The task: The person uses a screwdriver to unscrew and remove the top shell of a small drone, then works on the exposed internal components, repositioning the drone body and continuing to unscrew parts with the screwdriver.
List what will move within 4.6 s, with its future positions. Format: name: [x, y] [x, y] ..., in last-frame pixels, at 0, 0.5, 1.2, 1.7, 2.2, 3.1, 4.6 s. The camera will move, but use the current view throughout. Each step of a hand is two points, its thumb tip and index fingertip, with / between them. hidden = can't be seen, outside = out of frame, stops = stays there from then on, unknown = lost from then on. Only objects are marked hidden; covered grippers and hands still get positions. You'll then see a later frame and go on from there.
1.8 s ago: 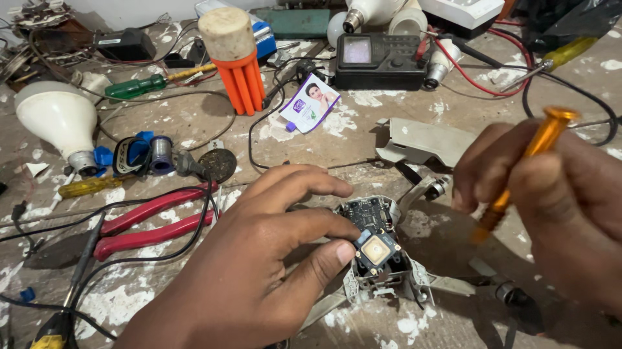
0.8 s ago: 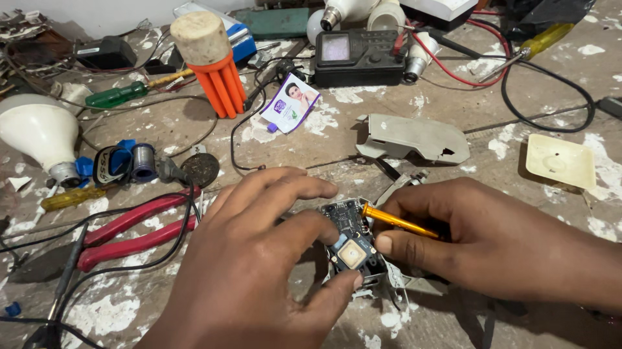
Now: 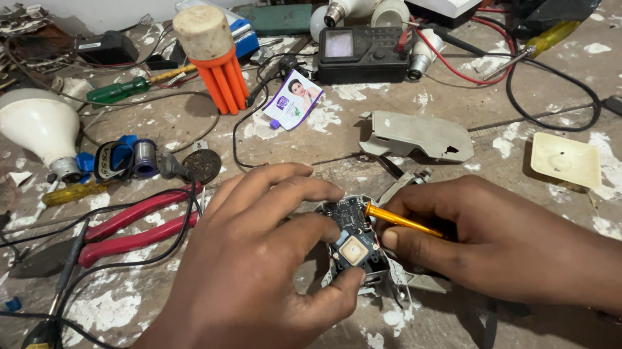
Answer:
orange metal precision screwdriver: [420, 228] [422, 214] [424, 205] [421, 206] [422, 201] [448, 205] [435, 201]
small grey drone with exposed circuit board: [356, 242] [357, 246] [347, 251] [348, 250] [354, 251] [363, 262] [364, 263]
left hand: [350, 275]/[330, 236] [319, 230]/[310, 221] [292, 230]/[301, 210] [307, 255]/[311, 211] [313, 251]/[324, 210] [303, 259]/[329, 234] [300, 257]/[326, 233]
right hand: [379, 244]/[378, 237] [385, 229]/[384, 224] [395, 228]/[394, 215] [382, 232]/[372, 204] [394, 227]/[387, 196] [429, 227]/[405, 190] [421, 226]/[400, 183]

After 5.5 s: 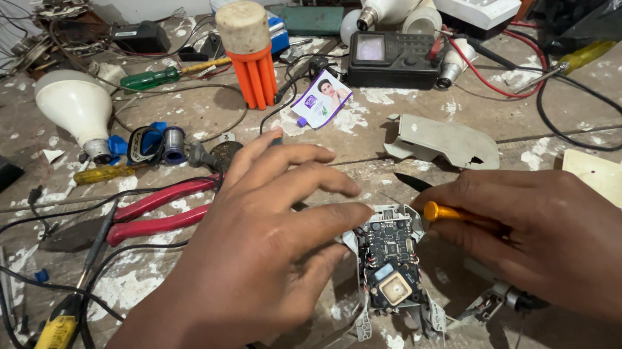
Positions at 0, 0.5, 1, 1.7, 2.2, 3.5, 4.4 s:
orange metal precision screwdriver: [466, 218] [461, 216] [456, 216] [458, 228] [462, 239] [471, 191] [498, 159]
small grey drone with exposed circuit board: [391, 263] [386, 261] [385, 262] [386, 269] [386, 267] [388, 205] [369, 187]
left hand: [338, 256]/[363, 219] [346, 255]/[345, 197] [357, 267]/[332, 241] [359, 267]/[331, 244] [364, 272]/[333, 253] [352, 250]/[378, 181] [314, 223]/[346, 159]
right hand: [448, 233]/[431, 202] [436, 233]/[420, 199] [434, 243]/[423, 208] [441, 254]/[428, 232] [455, 269]/[450, 251] [444, 225]/[475, 216] [465, 172]/[462, 167]

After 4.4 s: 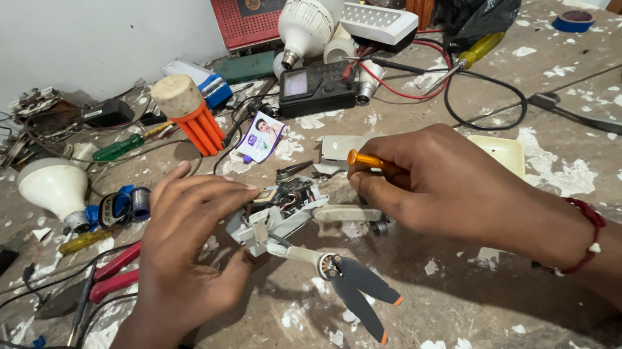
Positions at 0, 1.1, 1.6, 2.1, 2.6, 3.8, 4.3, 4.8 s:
orange metal precision screwdriver: [381, 165] [368, 193] [381, 183] [386, 181] [391, 177] [400, 178] [388, 183] [388, 183]
small grey drone with exposed circuit board: [280, 211] [299, 222] [306, 225] [306, 227] [312, 222] stops
left hand: [243, 250]/[251, 194] [262, 261]/[271, 213] [260, 258]/[275, 218] [257, 259]/[274, 219] [262, 247]/[273, 224] [278, 238]/[277, 236] stops
right hand: [354, 182]/[361, 176] [335, 215]/[349, 210] [343, 212]/[352, 211] [345, 211]/[358, 212] [356, 208]/[365, 206] [377, 217]/[376, 205] [364, 214]/[379, 207] [366, 214]/[384, 207]

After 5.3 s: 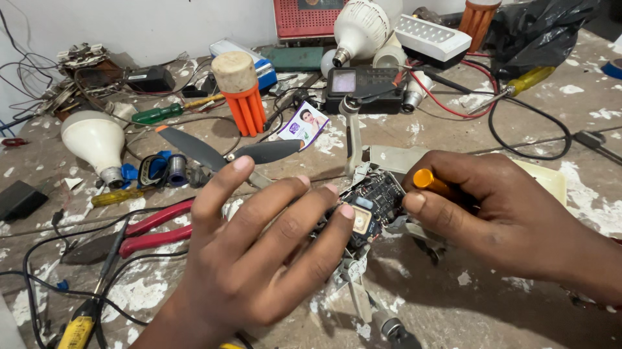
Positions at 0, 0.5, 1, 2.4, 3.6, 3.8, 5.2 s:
orange metal precision screwdriver: [440, 187] [437, 188] [437, 188] [445, 179] [422, 196] [415, 202] [344, 186]
small grey drone with exposed circuit board: [364, 213] [353, 209] [353, 210] [365, 211] [352, 228] [348, 228] [351, 234]
left hand: [336, 227]/[345, 215] [296, 225]/[325, 183] [296, 224]/[315, 173] [302, 217]/[326, 190] [314, 260]/[311, 211] [312, 265]/[309, 211] [294, 217]/[279, 181]
right hand: [408, 204]/[426, 210] [412, 209]/[417, 211] [408, 211]/[413, 211] [422, 205]/[424, 202] [393, 216]/[401, 221] [384, 218]/[395, 221] [341, 203]/[330, 177]

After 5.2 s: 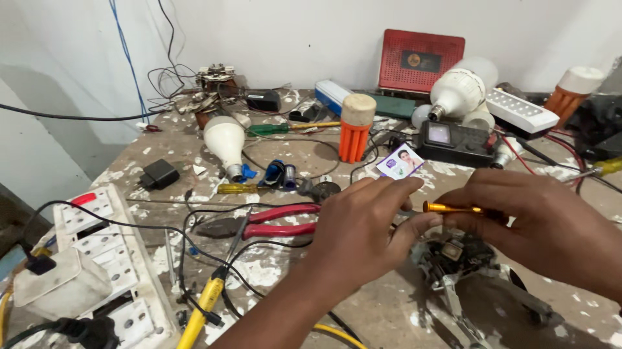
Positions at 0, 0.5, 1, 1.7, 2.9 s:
orange metal precision screwdriver: [466, 209] [440, 201] [451, 212] [453, 216] [453, 220]
left hand: [433, 222]/[419, 193] [408, 208]/[402, 199] [416, 218]/[419, 202] [426, 224]/[416, 213] [430, 225]/[431, 213]
right hand: [450, 225]/[439, 202] [459, 215]/[457, 198] [475, 207]/[478, 239] [477, 222]/[475, 236] [470, 235]/[461, 228]

